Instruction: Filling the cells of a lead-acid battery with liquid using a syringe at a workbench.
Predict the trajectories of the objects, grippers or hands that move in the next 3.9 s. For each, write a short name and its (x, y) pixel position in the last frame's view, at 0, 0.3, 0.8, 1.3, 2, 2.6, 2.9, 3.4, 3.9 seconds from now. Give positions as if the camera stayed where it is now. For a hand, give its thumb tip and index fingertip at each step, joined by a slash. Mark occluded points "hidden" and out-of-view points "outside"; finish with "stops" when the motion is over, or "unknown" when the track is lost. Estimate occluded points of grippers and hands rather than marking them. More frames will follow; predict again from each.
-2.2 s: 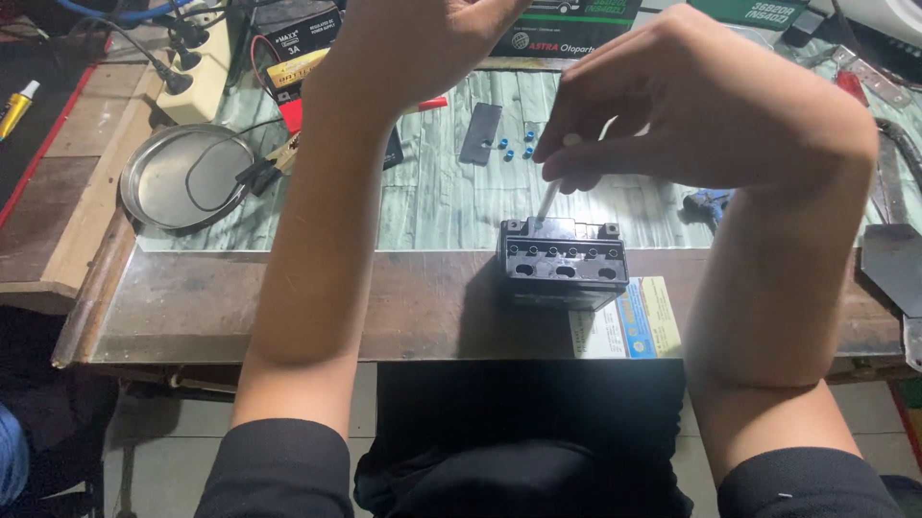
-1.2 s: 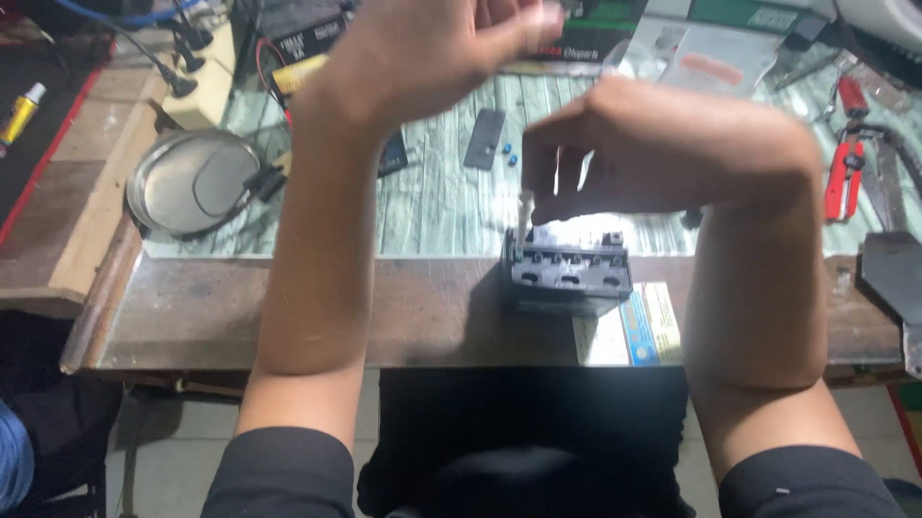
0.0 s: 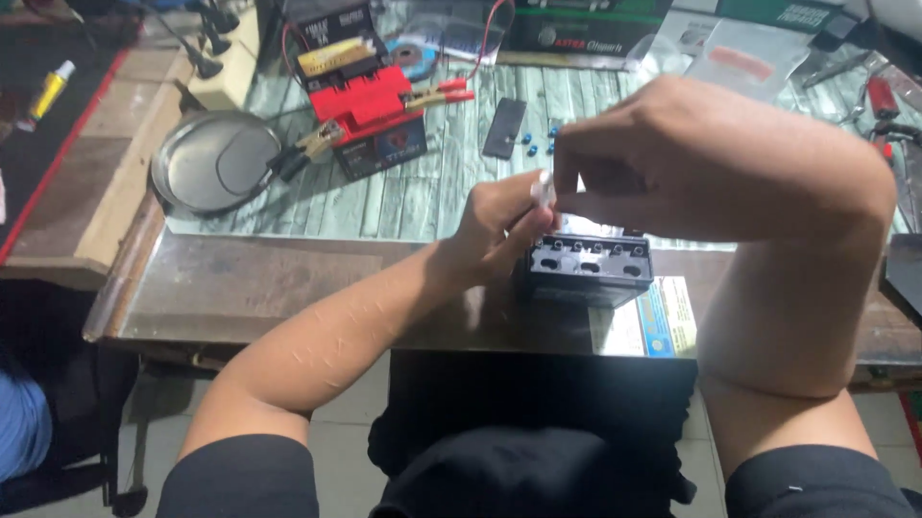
small clear plastic syringe: (542, 199) (548, 173) (549, 185) (539, 188) stops
left hand: (549, 214)/(555, 231) (550, 198)/(546, 212) (550, 201)/(539, 215) (542, 204)/(530, 216) (538, 212)/(533, 220) (539, 214)/(528, 225) (539, 214)/(530, 223) (541, 213)/(527, 226) (541, 216)/(525, 229)
right hand: (563, 208)/(604, 204) (548, 177)/(566, 149) (548, 173)/(551, 183) (542, 160)/(557, 165) (553, 154)/(552, 146) (547, 131)/(549, 125) (539, 127)/(546, 121) (531, 117)/(546, 113) (526, 110)/(556, 101)

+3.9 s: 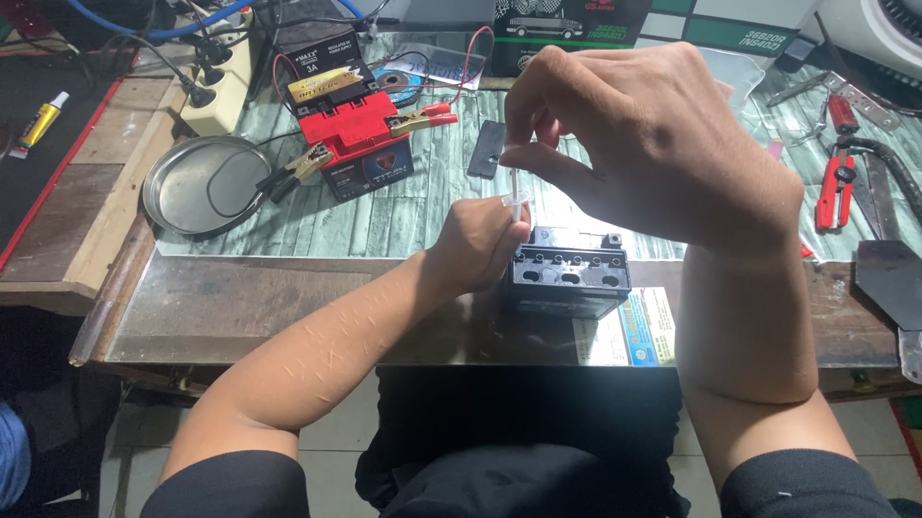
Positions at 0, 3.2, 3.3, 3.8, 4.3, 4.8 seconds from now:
small clear plastic syringe: (516, 200) (775, 25) (774, 28) (768, 43) (777, 28) (725, 62)
left hand: (523, 230)/(510, 243) (518, 201)/(515, 201) (519, 202)/(517, 201) (521, 200)/(519, 203) (512, 190)/(512, 195) (513, 188)/(515, 192)
right hand: (502, 129)/(529, 121) outside unknown

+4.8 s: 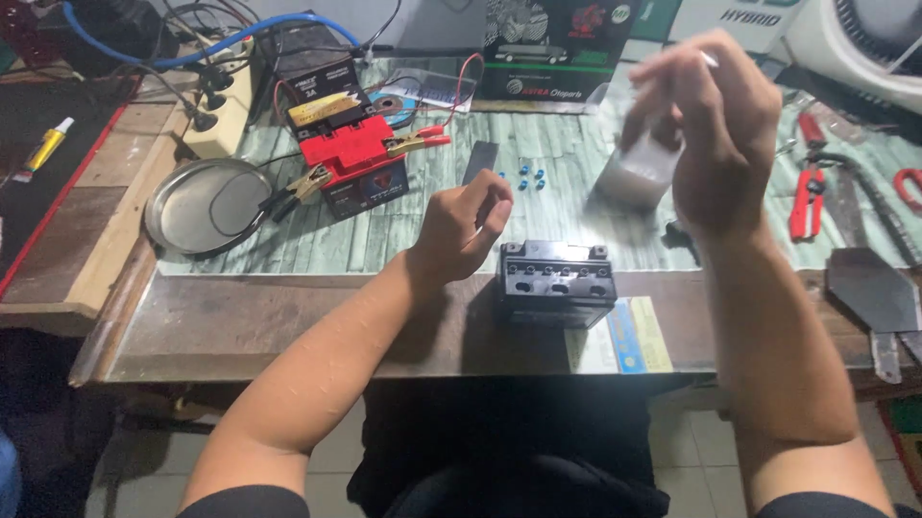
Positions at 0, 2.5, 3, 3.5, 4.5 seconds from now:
small clear plastic syringe: (694, 83) (627, 232) (622, 229) (645, 228) (630, 225)
left hand: (504, 202)/(507, 205) (623, 242)/(609, 242) (621, 243)/(609, 239) (643, 247)/(592, 223) (626, 252)/(635, 245)
right hand: (702, 59)/(651, 74) (858, 288)/(842, 265) unknown

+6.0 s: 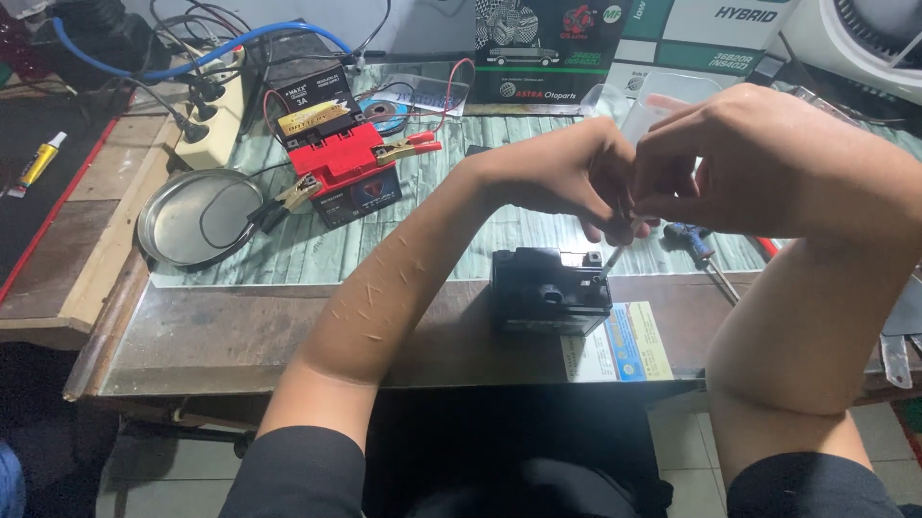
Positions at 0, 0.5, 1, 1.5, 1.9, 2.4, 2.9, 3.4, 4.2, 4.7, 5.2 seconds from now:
left hand: (635, 239)/(648, 226) (635, 252)/(641, 245) (632, 224)/(655, 230) (623, 213)/(660, 218) (618, 221)/(648, 224) (615, 213)/(665, 209) (618, 217)/(672, 206) (613, 217)/(666, 208) (611, 226)/(653, 222) (612, 228)/(650, 226) (611, 228)/(647, 227)
right hand: (654, 205)/(669, 213) (640, 204)/(663, 216) (639, 203)/(658, 211) (639, 213)/(642, 213) (635, 208)/(651, 208) (639, 201)/(666, 184) (640, 205)/(660, 182) (642, 199)/(661, 177) (638, 195)/(656, 177) (643, 183)/(661, 169) (634, 183)/(665, 165)

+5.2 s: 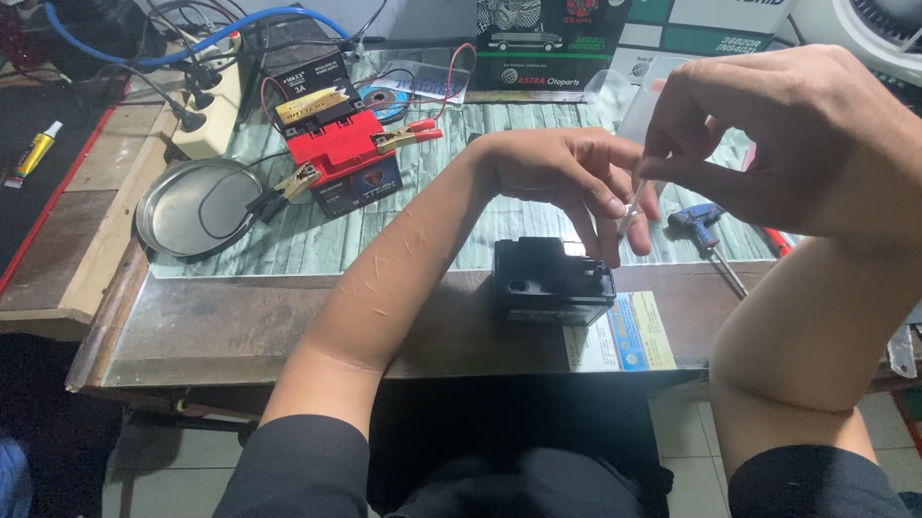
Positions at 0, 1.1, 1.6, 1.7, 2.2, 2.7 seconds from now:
small clear plastic syringe: (631, 210) (629, 204) (632, 200) (632, 200) (632, 203) (668, 108)
left hand: (617, 214)/(654, 213) (615, 213)/(649, 211) (614, 212)/(646, 211) (614, 213)/(646, 210) (616, 213)/(647, 216) (624, 152)/(646, 144)
right hand: (641, 168)/(674, 149) (636, 157)/(706, 119) (637, 135)/(718, 109) (639, 133)/(716, 104) (638, 144)/(680, 92) (648, 115)/(690, 10)

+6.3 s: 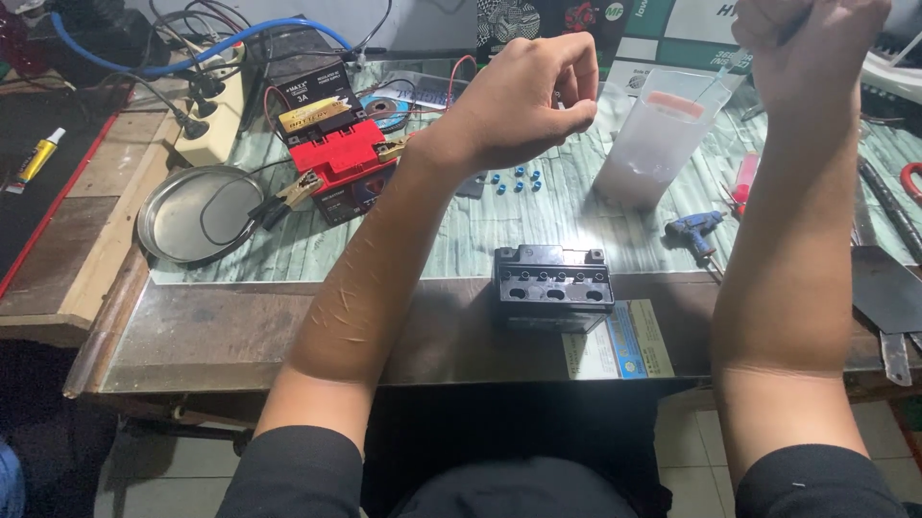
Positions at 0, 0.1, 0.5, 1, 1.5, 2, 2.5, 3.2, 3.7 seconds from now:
small clear plastic syringe: (743, 50) (741, 49) (678, 178) (647, 234) (632, 217) (627, 231) (630, 225) (631, 230) (636, 219)
left hand: (590, 110)/(583, 104) (590, 111)/(584, 105) (589, 155)/(578, 145) (588, 215)/(591, 188) (586, 213)/(589, 193) (621, 252)/(621, 221) (646, 243)/(652, 228) (629, 215)/(655, 216) (634, 220)/(661, 205)
right hand: outside/(814, 0) outside/(800, 3) (669, 131)/(650, 144) (650, 215)/(636, 219) (636, 196)/(616, 193) (644, 224)/(650, 216) (639, 227)/(660, 233) (627, 214)/(665, 220) (654, 223)/(666, 216)

